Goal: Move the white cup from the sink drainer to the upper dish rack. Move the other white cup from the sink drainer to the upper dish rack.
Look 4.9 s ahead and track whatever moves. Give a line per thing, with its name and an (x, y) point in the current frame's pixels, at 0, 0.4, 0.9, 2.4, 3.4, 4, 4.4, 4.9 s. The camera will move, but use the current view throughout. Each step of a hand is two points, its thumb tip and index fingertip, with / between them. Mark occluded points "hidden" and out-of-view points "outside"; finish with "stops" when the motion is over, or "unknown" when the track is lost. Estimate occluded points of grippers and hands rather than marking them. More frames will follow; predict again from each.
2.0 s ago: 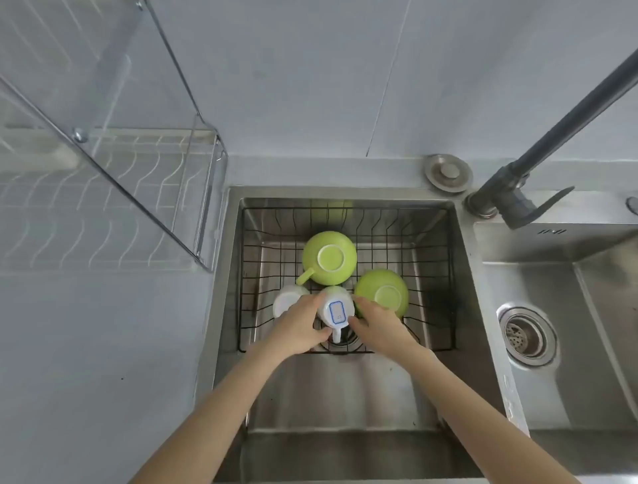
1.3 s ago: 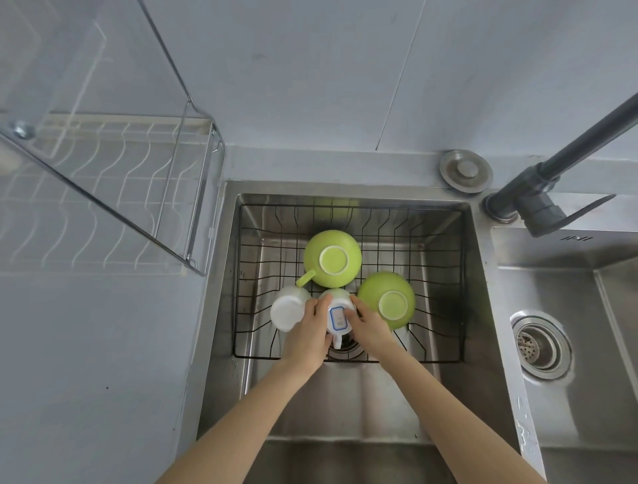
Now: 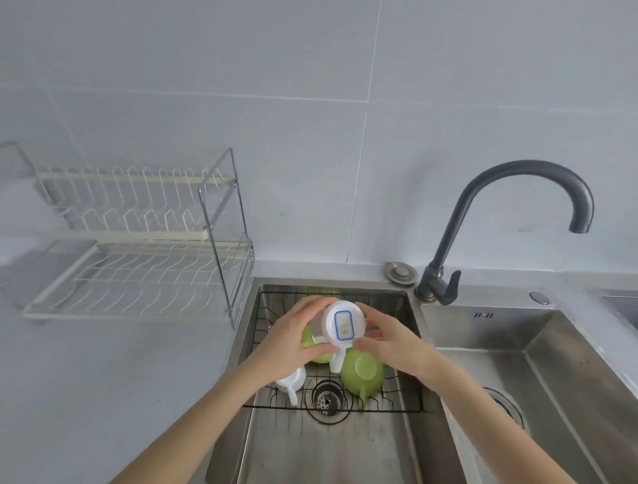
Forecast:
white mug with blue-bordered label: (340, 325) (325, 320) (220, 279) (178, 205) stops
left hand: (344, 350)/(340, 300) (331, 350)/(322, 289) (205, 293)/(204, 236) (169, 200)/(179, 182) (150, 171)/(161, 132) (233, 190)/(241, 149) (278, 257)/(282, 219) (288, 317)/(290, 288)
right hand: (352, 345)/(338, 318) (331, 345)/(326, 293) (221, 292)/(228, 247) (178, 203)/(189, 183) (183, 176)/(184, 139) (276, 202)/(282, 160) (318, 265)/(321, 224) (315, 330)/(319, 297)

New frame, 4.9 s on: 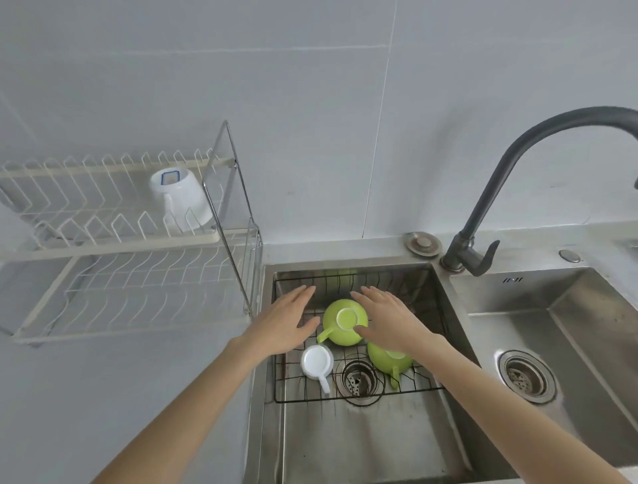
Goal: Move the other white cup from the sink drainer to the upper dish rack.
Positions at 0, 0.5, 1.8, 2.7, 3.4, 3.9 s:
plain white mug: (317, 362) (318, 359) (330, 355) (292, 358) (182, 338) (63, 228)
left hand: (321, 315)/(316, 281) (315, 346)/(308, 335) (330, 372)/(324, 335) (283, 396)/(275, 343) (147, 373)/(135, 316) (23, 247)/(28, 191)
right hand: (351, 325)/(349, 287) (336, 355)/(333, 330) (340, 343)/(335, 346) (308, 378)/(296, 340) (179, 367)/(171, 293) (58, 243)/(36, 167)

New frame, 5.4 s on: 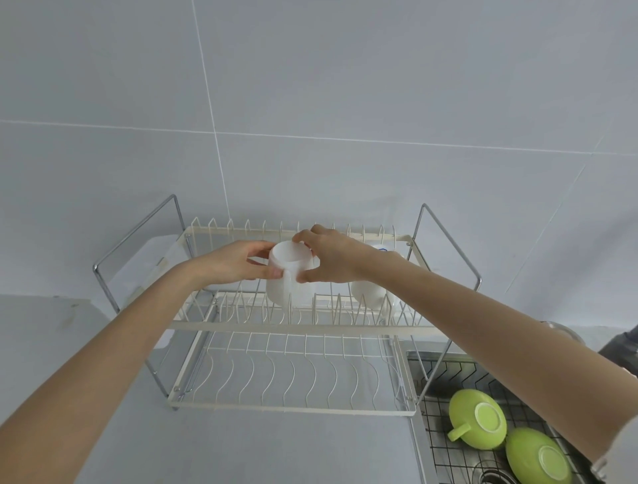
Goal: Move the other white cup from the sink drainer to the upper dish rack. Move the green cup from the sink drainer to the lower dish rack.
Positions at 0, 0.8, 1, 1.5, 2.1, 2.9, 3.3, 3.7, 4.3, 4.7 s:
wide green cup: (538, 458) (538, 458) (538, 458) (538, 458) (538, 458) (538, 458) (538, 458) (528, 461) (529, 462) (551, 463)
left hand: (282, 273)/(291, 249) (299, 244)/(296, 206) (364, 248)/(362, 200) (574, 302)/(553, 246) (633, 368)/(602, 317) (570, 422)/(540, 390) (560, 455)/(527, 433) (546, 456)/(508, 434) (548, 459)/(511, 436) outside/(529, 431)
right hand: (296, 278)/(293, 238) (360, 272)/(342, 220) (419, 285)/(398, 227) (623, 350)/(586, 281) outside (600, 437)/(574, 404) (579, 461)/(558, 433) (559, 452)/(547, 431) (559, 449)/(551, 432) (587, 443)/(575, 427)

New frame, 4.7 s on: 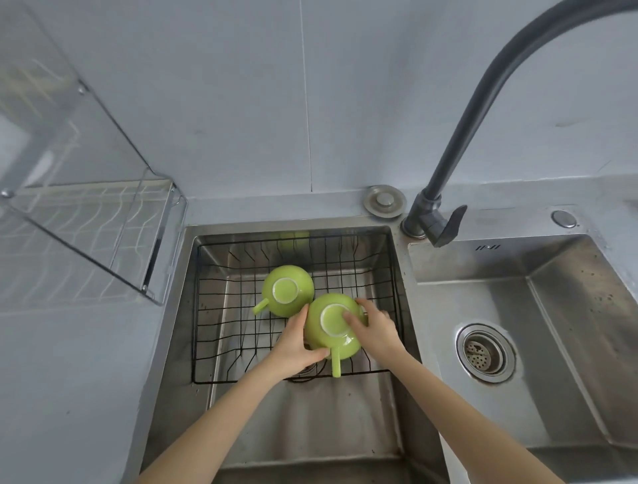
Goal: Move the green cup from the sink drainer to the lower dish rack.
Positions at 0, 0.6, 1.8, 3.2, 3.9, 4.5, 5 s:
wide green cup: (334, 325) (302, 336) (63, 339) (120, 255) (91, 258) stops
left hand: (330, 350)/(309, 302) (293, 386)/(264, 316) (1, 397)/outside (74, 277)/(75, 233) (40, 285)/(36, 235) (31, 359)/(41, 301) (131, 396)/(143, 333)
right hand: (343, 309)/(355, 294) (286, 383)/(321, 308) outside/(57, 306) (68, 258)/(128, 221) (38, 287)/(86, 232) (75, 372)/(107, 307) (178, 397)/(199, 336)

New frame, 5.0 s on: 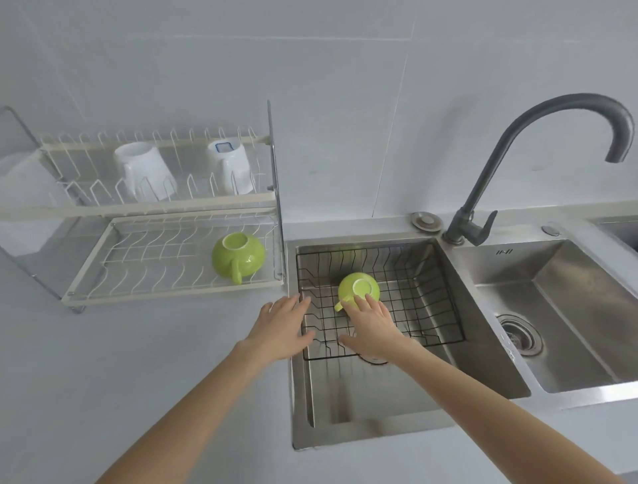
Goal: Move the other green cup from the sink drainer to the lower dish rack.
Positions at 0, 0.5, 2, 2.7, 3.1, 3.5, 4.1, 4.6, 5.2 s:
wide green cup: (359, 290) (359, 290) (361, 289) (381, 290) (379, 300) (331, 315) (237, 313) (179, 267) (163, 256)
left hand: (314, 327)/(309, 290) (366, 317)/(353, 285) (361, 284)/(345, 274) (377, 298)/(360, 276) (369, 319)/(357, 284) (324, 335)/(306, 298) (227, 338)/(209, 287) (171, 290)/(153, 246) (155, 273)/(140, 241)
right hand: (338, 333)/(340, 295) (385, 324)/(380, 291) (370, 289)/(377, 288) (394, 278)/(396, 273) (390, 285)/(391, 276) (347, 294)/(352, 283) (242, 294)/(258, 278) (181, 251)/(203, 238) (168, 240)/(185, 240)

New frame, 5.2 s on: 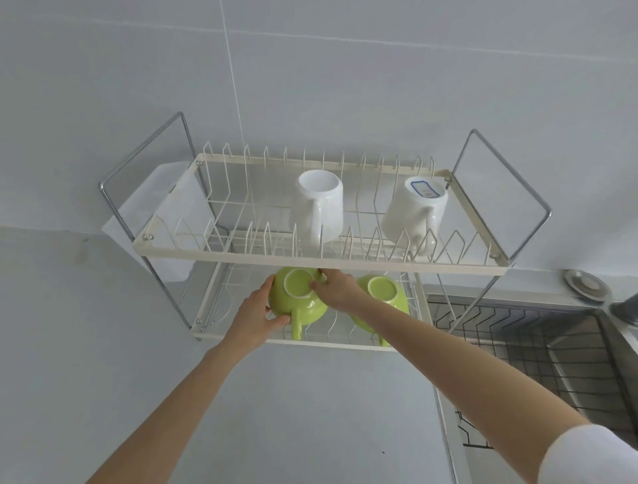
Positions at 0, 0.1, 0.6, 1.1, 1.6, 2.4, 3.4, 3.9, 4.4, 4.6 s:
wide green cup: (381, 301) (381, 301) (381, 301) (381, 301) (373, 303) (382, 305) (377, 304) (378, 305) (391, 327) (391, 327)
wide green cup: (298, 293) (297, 295) (299, 297) (297, 298) (304, 299) (328, 301) (323, 300) (325, 301) (334, 320) (334, 320)
left hand: (293, 316)/(274, 271) (291, 316)/(273, 272) (290, 316)/(274, 276) (280, 308)/(268, 274) (310, 309)/(286, 267) (334, 312)/(313, 270) (328, 312)/(309, 269) (332, 317)/(314, 275) (347, 339)/(331, 290) (351, 347)/(337, 295)
right hand: (311, 279)/(320, 276) (311, 280)/(319, 277) (312, 282)/(319, 277) (331, 295)/(333, 266) (370, 319)/(386, 277) (383, 319)/(395, 276) (376, 318)/(393, 275) (374, 322)/(391, 278) (391, 358)/(403, 297) (402, 369)/(412, 303)

